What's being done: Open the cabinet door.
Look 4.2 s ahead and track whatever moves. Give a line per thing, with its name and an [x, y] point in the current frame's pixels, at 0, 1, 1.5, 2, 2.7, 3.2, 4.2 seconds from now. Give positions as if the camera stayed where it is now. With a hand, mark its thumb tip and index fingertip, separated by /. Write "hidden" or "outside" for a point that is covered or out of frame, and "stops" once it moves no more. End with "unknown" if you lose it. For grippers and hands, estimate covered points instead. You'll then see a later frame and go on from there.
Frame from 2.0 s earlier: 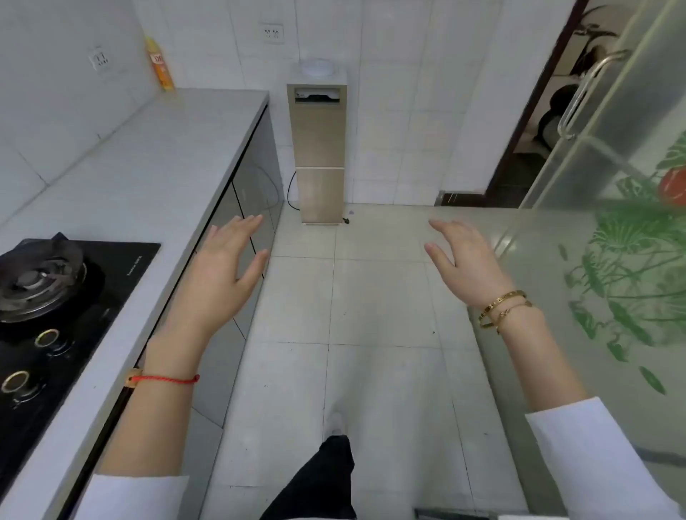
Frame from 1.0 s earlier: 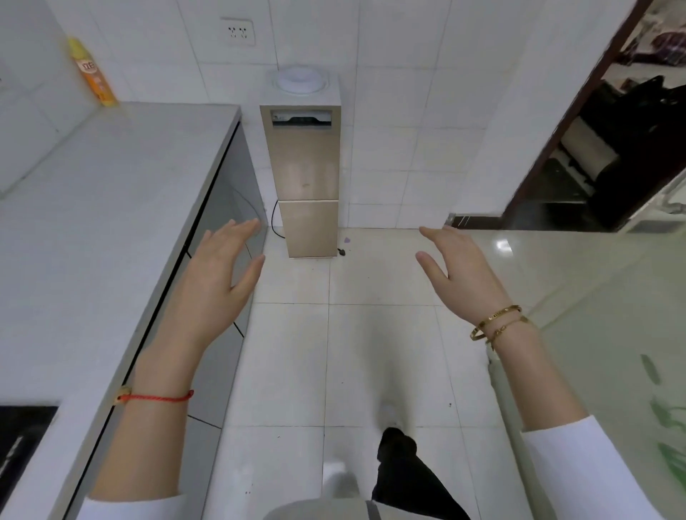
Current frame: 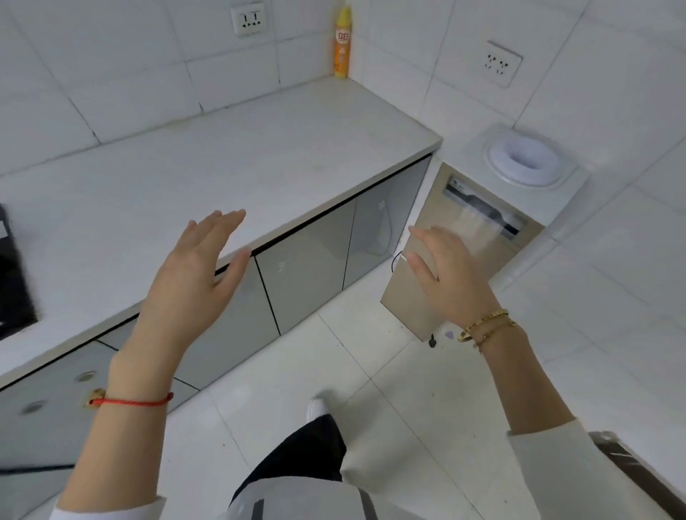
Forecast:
grey cabinet door with black frame (left-hinged): [227, 330] [227, 330] [227, 330] [227, 330] [227, 330] [227, 330] [196, 320]
left hand: [243, 252]/[240, 215] [203, 196]/[183, 172] [232, 215]/[205, 195] [243, 260]/[221, 251] [258, 313]/[244, 305] [254, 286]/[243, 276] [246, 281]/[243, 266]
right hand: [411, 252]/[411, 230] [308, 150]/[299, 138] [305, 160]/[290, 151] [302, 201]/[288, 194] [288, 267]/[278, 258] [276, 265]/[267, 251] [269, 267]/[259, 253]

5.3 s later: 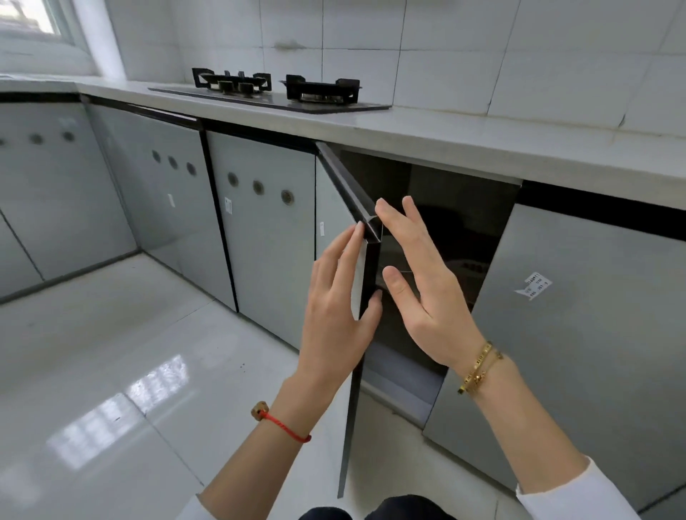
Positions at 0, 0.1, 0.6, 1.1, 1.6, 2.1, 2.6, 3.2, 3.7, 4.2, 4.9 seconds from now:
grey cabinet door with black frame (left-hinged): [339, 300] [336, 301] [285, 318] [260, 307] [256, 298] [258, 295] [257, 280] stops
grey cabinet door with black frame (right-hinged): [568, 354] [568, 354] [568, 354] [568, 354] [568, 354] [568, 354] [568, 354] [568, 354] [623, 359] [617, 423] outside
left hand: [378, 286]/[356, 229] [362, 287]/[339, 229] [234, 279]/[205, 223] [141, 258]/[116, 203] [138, 253]/[105, 198] [183, 251]/[154, 204] [351, 247]/[345, 210] [494, 242]/[487, 210] [507, 243]/[509, 224] [520, 303]/[527, 285] outside
right hand: [382, 265]/[384, 206] [362, 267]/[363, 207] [245, 244]/[220, 190] [152, 218]/[125, 167] [138, 210]/[109, 159] [204, 213]/[200, 164] [388, 227]/[396, 185] [522, 230]/[539, 190] [526, 233]/[544, 190] [558, 279]/[579, 226] outside

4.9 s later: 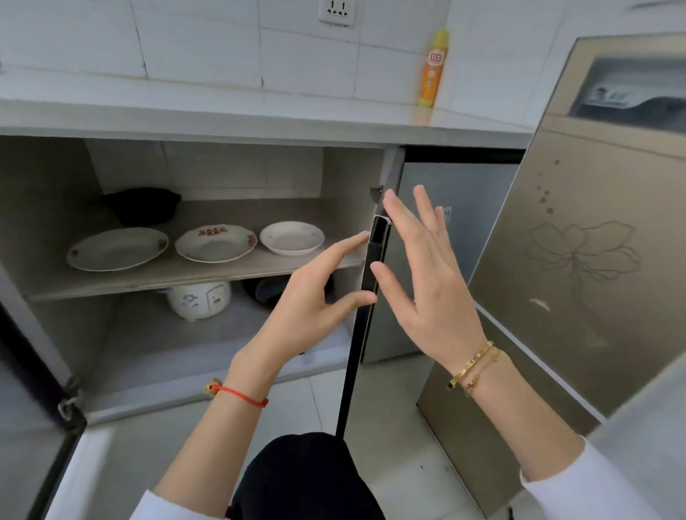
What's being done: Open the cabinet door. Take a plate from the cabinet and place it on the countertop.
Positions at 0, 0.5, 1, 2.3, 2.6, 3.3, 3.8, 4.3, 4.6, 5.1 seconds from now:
grey cabinet door with black frame (right-hinged): [362, 316] [423, 308] [452, 295] [433, 354] stops
white plate with orange fruit motif: [118, 249] [118, 249] [118, 249] [118, 249] [118, 249] [118, 249] [118, 243] [118, 246] [108, 237] [121, 287]
left hand: [377, 292]/[366, 234] [472, 309]/[454, 233] [548, 309]/[542, 235] [302, 265]/[288, 209] [177, 282]/[152, 229] [69, 261]/[46, 239] [79, 256]/[71, 257] [77, 265]/[80, 258] [66, 265]/[64, 250] [63, 323]/[46, 288]
right hand: [376, 256]/[395, 197] [470, 275]/[510, 212] [568, 265]/[620, 210] [348, 242]/[348, 197] [265, 252]/[261, 221] [173, 227]/[171, 214] [162, 228]/[166, 227] [164, 238]/[159, 242] [160, 226]/[146, 228] [182, 274]/[168, 263]

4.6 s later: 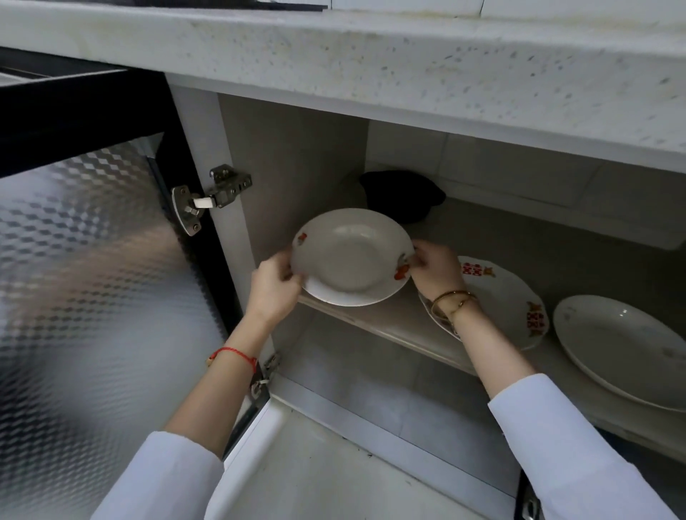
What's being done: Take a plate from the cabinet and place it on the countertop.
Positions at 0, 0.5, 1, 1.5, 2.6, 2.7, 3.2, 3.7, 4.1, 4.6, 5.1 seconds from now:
white plate with orange fruit motif: [352, 256] [337, 373] outside outside hidden hidden outside outside outside [405, 5] [405, 6]
left hand: [300, 278]/[305, 256] [256, 401]/[259, 341] outside/[220, 516] outside unknown
right hand: [414, 259]/[397, 254] [426, 391]/[412, 356] outside outside/[440, 504] unknown

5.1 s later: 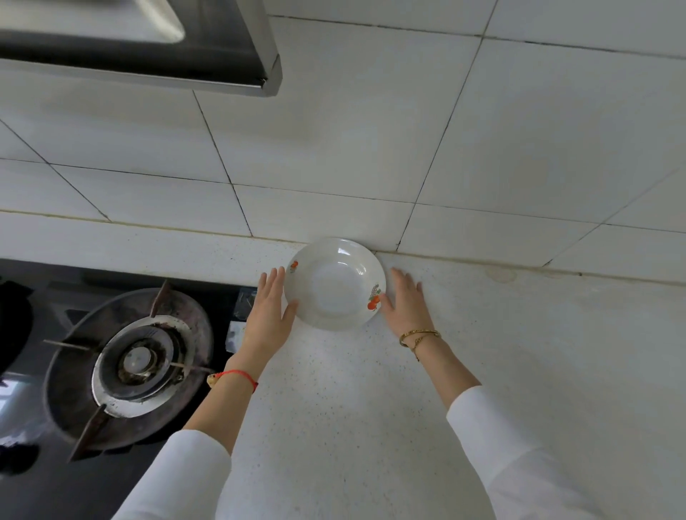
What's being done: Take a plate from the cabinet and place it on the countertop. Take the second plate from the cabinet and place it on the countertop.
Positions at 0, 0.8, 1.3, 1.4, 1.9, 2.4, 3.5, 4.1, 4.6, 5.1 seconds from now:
scalloped white plate with red characters: [435, 506] [435, 506] [435, 506] [435, 506] [435, 506] [435, 506] [435, 506] [431, 484] [429, 479] outside
left hand: [295, 299]/[277, 267] [304, 474]/[292, 408] outside outside unknown
right hand: [383, 293]/[395, 269] [480, 460]/[489, 401] outside outside outside outside [469, 514]/[470, 501] [455, 484]/[456, 480] [451, 482]/[453, 473] outside/[455, 515]

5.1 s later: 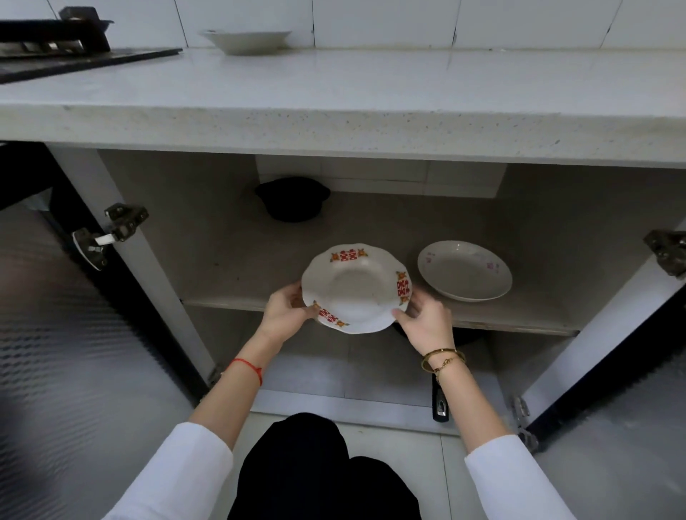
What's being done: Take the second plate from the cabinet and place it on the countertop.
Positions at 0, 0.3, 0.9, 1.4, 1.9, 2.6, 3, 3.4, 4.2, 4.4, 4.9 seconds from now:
scalloped white plate with red characters: [356, 287] [353, 304] [333, 323] [309, 285] [250, 237] hidden outside outside outside outside [343, 2]
left hand: [319, 313]/[312, 284] [309, 331]/[302, 295] [285, 354]/[273, 314] [258, 327]/[242, 285] [136, 354]/[121, 283] unknown
right hand: [393, 312]/[396, 293] [396, 334]/[406, 292] [382, 359]/[399, 310] [363, 338]/[385, 285] [381, 354]/[419, 238] unknown

